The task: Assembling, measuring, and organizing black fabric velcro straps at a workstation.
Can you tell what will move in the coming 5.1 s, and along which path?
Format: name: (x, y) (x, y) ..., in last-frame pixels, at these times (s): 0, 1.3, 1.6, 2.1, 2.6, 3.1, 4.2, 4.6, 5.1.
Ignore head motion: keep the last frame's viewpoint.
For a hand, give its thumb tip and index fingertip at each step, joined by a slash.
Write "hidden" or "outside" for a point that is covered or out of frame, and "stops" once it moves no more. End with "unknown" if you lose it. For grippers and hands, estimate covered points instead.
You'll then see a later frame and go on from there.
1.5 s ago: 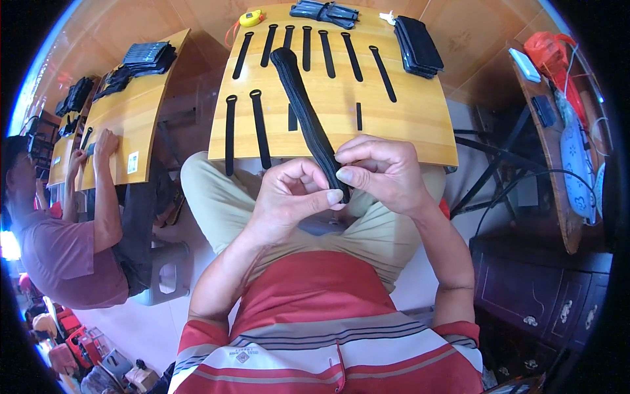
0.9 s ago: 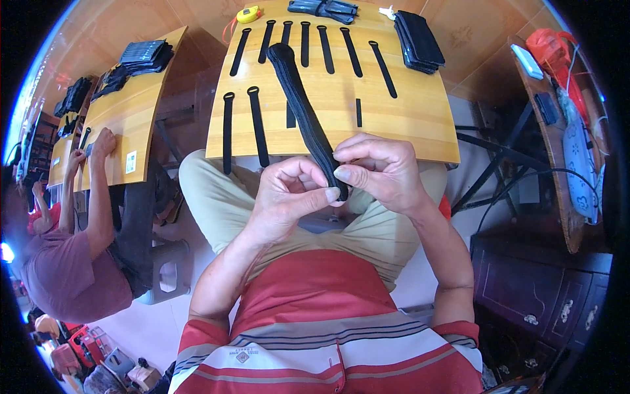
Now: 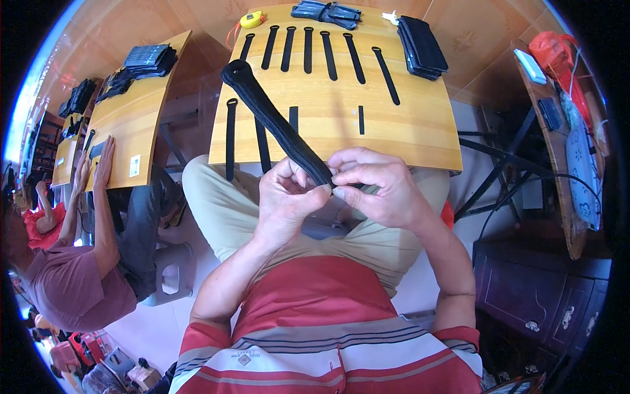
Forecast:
bundle of black velcro straps: (279, 125) (282, 126) (276, 126) (285, 132) (318, 140) (339, 131) (290, 195) (283, 183) (310, 177)
black velcro strap with logo: hidden hidden hidden hidden (342, 177) (327, 192) (527, 67) (456, 120) (436, 128)
left hand: (328, 188)/(300, 186) (328, 189)/(316, 177) (323, 187)/(314, 171) (326, 200)/(318, 185) (315, 218)/(309, 203) (311, 204)/(321, 179) (266, 240)/(270, 236) (262, 233)/(267, 229) (282, 224)/(286, 218)
right hand: (341, 195)/(336, 181) (333, 196)/(333, 185) (329, 195)/(330, 180) (335, 193)/(333, 195) (364, 164)/(365, 159) (333, 195)/(332, 170) (545, 70)/(539, 71) (486, 109)/(483, 104) (415, 154)/(424, 144)

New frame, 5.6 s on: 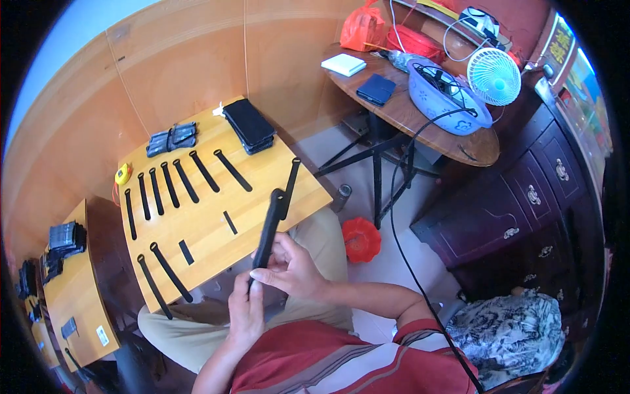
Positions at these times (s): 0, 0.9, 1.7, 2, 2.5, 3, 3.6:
bundle of black velcro straps: (267, 237) (394, 88) (392, 100) stops
black velcro strap with logo: (290, 186) (290, 186) (291, 188) (307, 212) (257, 282) (227, 268) (200, 231)
left hand: (255, 281)/(255, 271) (305, 284)/(305, 275) (290, 286)/(289, 277) (291, 276)/(293, 272) (254, 260)/(277, 264) (200, 268)/(204, 267) (175, 245)/(177, 247)
right hand: (257, 272)/(258, 237) (396, 103)/(399, 99) (292, 231)/(293, 202) (315, 235)/(307, 227) (293, 312)/(284, 307) (263, 271)/(264, 264) (235, 208)/(234, 210)

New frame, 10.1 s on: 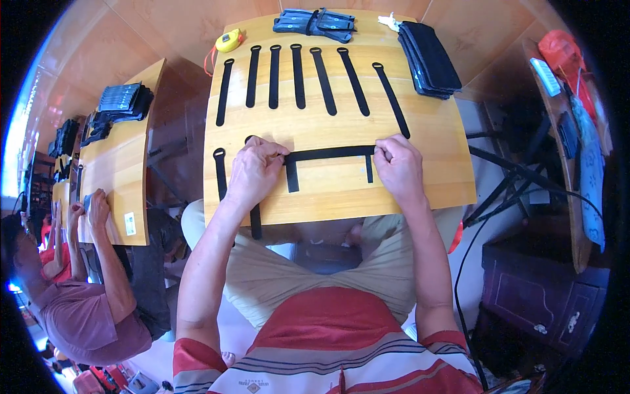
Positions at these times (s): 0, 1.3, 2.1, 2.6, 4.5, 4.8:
black velcro strap with logo: (330, 153) (320, 152) (319, 150) (316, 154) (330, 150) (330, 151)
right hand: (380, 150)/(379, 146) (341, 154)/(333, 148) (341, 151)/(335, 148) (341, 161)/(339, 157) (383, 146)/(380, 140) (384, 144)/(381, 139)

